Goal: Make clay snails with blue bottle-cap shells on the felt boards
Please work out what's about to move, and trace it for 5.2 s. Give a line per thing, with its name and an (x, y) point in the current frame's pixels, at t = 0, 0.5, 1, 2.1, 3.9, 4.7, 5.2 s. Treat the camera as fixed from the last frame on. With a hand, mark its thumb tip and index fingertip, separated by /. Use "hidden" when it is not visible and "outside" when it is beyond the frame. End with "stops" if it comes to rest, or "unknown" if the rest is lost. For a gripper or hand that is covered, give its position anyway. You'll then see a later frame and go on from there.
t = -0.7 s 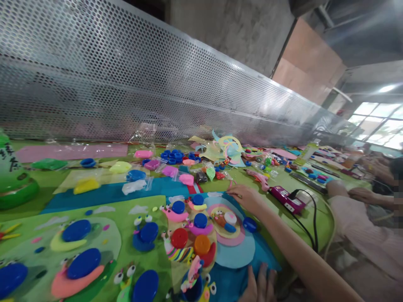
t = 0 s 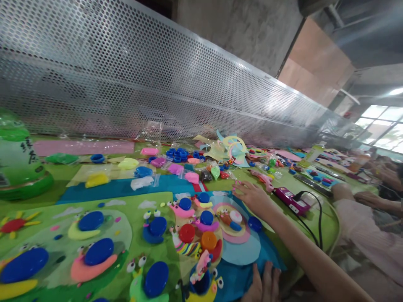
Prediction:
left hand: (278, 296)/(279, 280) (280, 301)/(278, 280) outside/(279, 279) (279, 301)/(277, 283) outside/(271, 286) outside/(273, 287) outside/(272, 287)
right hand: (239, 196)/(233, 195) (238, 196)/(234, 194) (243, 197)/(236, 199) (243, 198)/(234, 184) (235, 194)/(231, 187) (246, 194)/(241, 178) (242, 197)/(235, 185)

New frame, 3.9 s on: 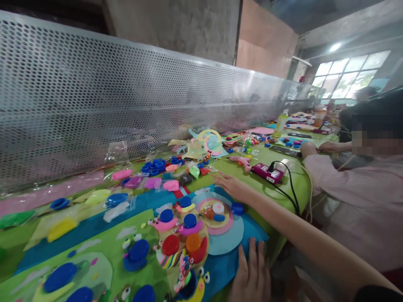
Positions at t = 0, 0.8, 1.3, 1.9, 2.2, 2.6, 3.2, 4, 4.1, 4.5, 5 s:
left hand: (268, 273)/(263, 260) (269, 279)/(265, 260) (266, 278)/(264, 260) (268, 276)/(264, 260) (268, 277)/(264, 261) (268, 274)/(266, 258) (268, 272)/(269, 253) (252, 281)/(249, 255) (253, 280)/(248, 254) (265, 266)/(242, 237) (269, 256)/(252, 229)
right hand: (218, 188)/(212, 182) (226, 184)/(218, 171) (224, 189)/(214, 179) (222, 184)/(222, 176) (221, 187)/(222, 186) (225, 193)/(222, 194) (243, 197)/(239, 192) (264, 218)/(259, 210) (264, 219)/(261, 215) (262, 219)/(260, 220) (270, 237)/(257, 224)

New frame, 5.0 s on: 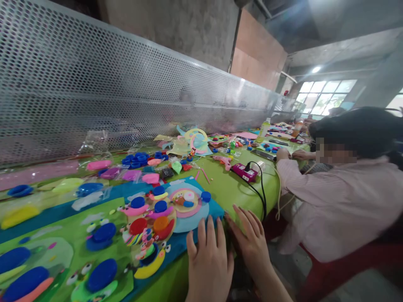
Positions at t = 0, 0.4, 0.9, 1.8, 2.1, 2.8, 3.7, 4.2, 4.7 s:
left hand: (232, 243)/(221, 219) (233, 241)/(222, 217) (232, 237)/(222, 218) (218, 220)/(224, 210) (230, 223)/(228, 212) (230, 240)/(220, 215) (229, 252)/(220, 225) (228, 244)/(223, 220) (230, 238)/(228, 217)
right hand: (236, 226)/(226, 216) (241, 224)/(233, 209) (217, 197)/(214, 198) (239, 229)/(242, 201) (242, 239)/(252, 205) (247, 236)/(251, 203) (243, 231)/(236, 198) (241, 245)/(252, 216) (243, 245)/(262, 218)

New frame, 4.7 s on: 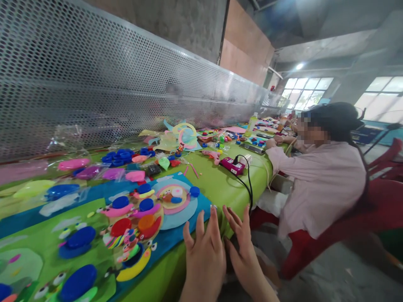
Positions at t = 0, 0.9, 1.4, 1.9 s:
left hand: (218, 231)/(215, 211) (207, 260)/(202, 246) unknown
right hand: (230, 236)/(247, 209) (232, 233)/(227, 205) (230, 228)/(231, 202) (232, 228)/(226, 202)

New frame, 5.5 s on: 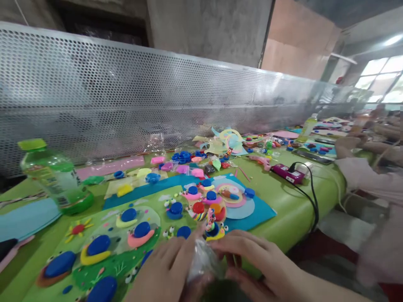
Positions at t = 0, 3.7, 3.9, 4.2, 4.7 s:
clear bag of white clay: (203, 262) (173, 175) stops
right hand: (232, 265)/(211, 251) (264, 232)/(259, 228) (259, 232)/(254, 231) (255, 231)/(251, 231) (251, 230)/(246, 215)

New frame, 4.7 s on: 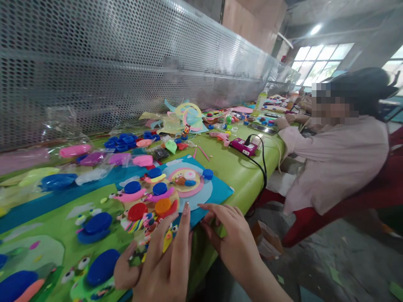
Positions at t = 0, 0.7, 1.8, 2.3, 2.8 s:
left hand: (186, 234)/(189, 215) (178, 241)/(191, 216) unknown
right hand: (207, 223)/(200, 208) (201, 223)/(210, 233) (217, 237)/(200, 218) (229, 236)/(208, 218) (216, 231)/(211, 209)

